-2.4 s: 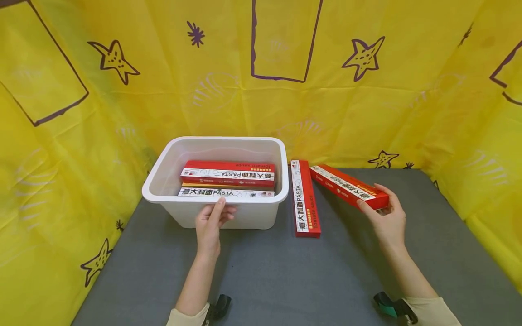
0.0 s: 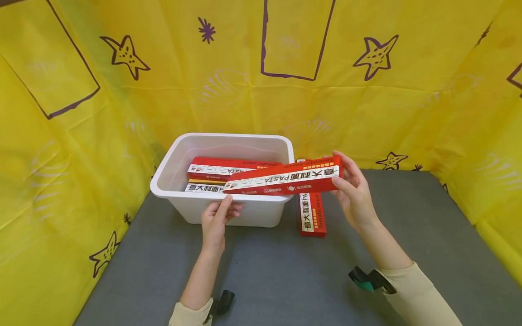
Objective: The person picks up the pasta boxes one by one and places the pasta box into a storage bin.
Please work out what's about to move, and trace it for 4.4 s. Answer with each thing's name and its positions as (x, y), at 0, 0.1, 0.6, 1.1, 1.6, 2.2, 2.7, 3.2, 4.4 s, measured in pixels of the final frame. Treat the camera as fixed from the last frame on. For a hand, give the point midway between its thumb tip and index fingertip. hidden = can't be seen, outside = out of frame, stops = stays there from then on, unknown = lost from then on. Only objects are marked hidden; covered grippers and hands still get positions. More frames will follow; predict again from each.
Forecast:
red and white pasta box: (284, 178) (281, 177) (270, 178) (261, 180) (248, 181) (232, 188) stops
right hand: (331, 164) (329, 163) (309, 164) (303, 168) (296, 182) (298, 186) (314, 188) (316, 198) (311, 216)

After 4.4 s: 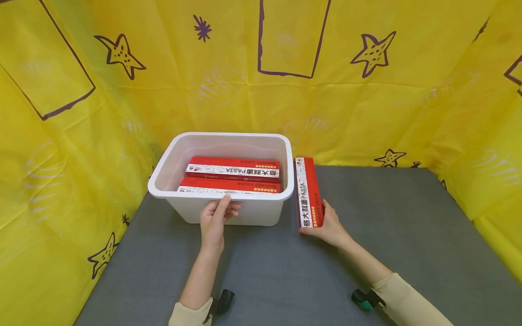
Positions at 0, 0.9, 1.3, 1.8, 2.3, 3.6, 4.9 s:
red and white pasta box: (308, 192) (309, 192) (310, 191) (313, 190) (318, 188) (328, 186) (338, 165)
right hand: (310, 215) (306, 216) (309, 214) (317, 209) (324, 203) (344, 193) (377, 180)

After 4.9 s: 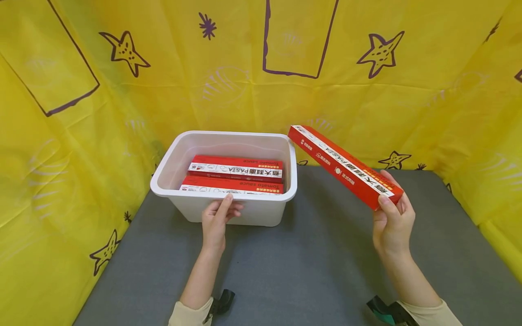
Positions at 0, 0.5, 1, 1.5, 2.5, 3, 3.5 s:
red and white pasta box: (343, 167) (322, 173) (297, 181) (288, 182) (271, 177) (258, 177) (245, 178)
right hand: (383, 183) (368, 183) (345, 183) (340, 175) (325, 166) (313, 173) (300, 182)

